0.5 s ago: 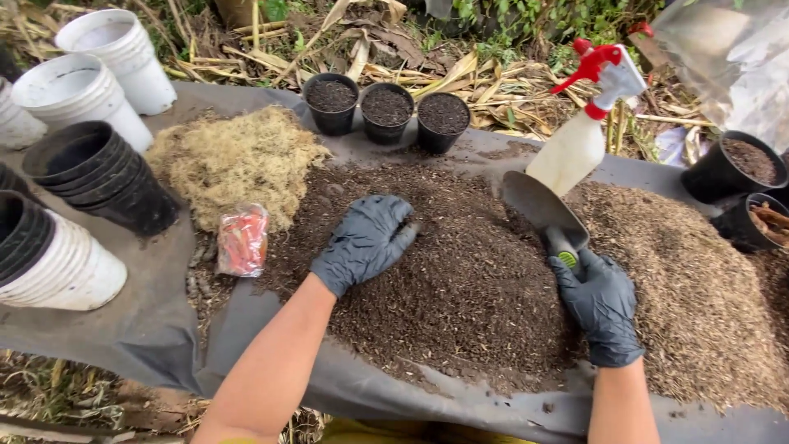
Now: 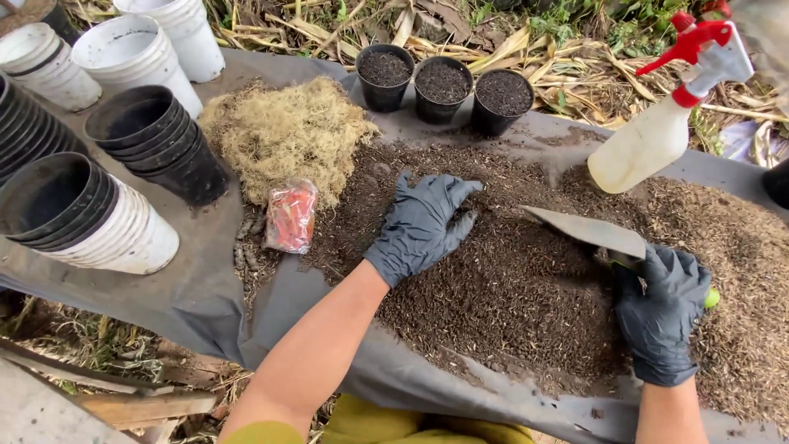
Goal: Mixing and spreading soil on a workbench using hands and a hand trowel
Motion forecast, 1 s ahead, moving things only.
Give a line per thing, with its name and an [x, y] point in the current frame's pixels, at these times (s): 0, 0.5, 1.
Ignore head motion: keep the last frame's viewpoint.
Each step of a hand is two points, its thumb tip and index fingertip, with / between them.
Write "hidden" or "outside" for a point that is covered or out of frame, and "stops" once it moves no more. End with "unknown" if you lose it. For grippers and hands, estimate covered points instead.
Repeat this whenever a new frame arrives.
metal hand trowel with green handle: [610, 239] [589, 253] [595, 255]
left hand: [474, 216]/[481, 185] [426, 197]/[427, 172] [190, 114]/[152, 114]
right hand: [620, 262]/[629, 246] [606, 287]/[610, 251] [618, 288]/[617, 261]

